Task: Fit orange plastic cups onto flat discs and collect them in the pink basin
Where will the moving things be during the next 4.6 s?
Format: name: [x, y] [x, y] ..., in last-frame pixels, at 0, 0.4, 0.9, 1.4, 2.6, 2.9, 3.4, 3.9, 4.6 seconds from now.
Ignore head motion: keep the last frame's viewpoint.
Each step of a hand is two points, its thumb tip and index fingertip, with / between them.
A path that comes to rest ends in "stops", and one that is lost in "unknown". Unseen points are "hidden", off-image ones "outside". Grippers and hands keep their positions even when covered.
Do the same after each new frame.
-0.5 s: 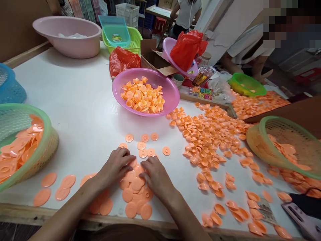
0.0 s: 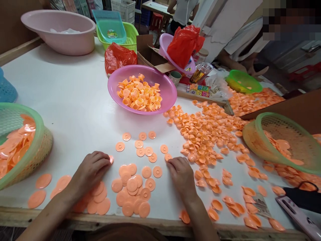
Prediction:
small orange disc: [110, 159] [111, 161] [112, 163] stops
small orange disc: hidden hidden hidden hidden [139, 180] [139, 176] [134, 173] stops
left hand: [109, 163]/[110, 167] [121, 168]/[121, 171] [117, 164]/[121, 166] [123, 182]/[126, 181] [135, 178]/[132, 185] [134, 179]/[136, 182] [130, 194]/[135, 194] [129, 197]/[134, 194] [131, 204]/[131, 210]
right hand: [169, 161]/[166, 164] [150, 167]/[147, 171] [137, 163]/[133, 166] [142, 181]/[141, 184] [150, 174]/[149, 178] [153, 181]/[149, 178] [161, 193]/[156, 191] [167, 187]/[164, 188] [170, 205]/[173, 212]

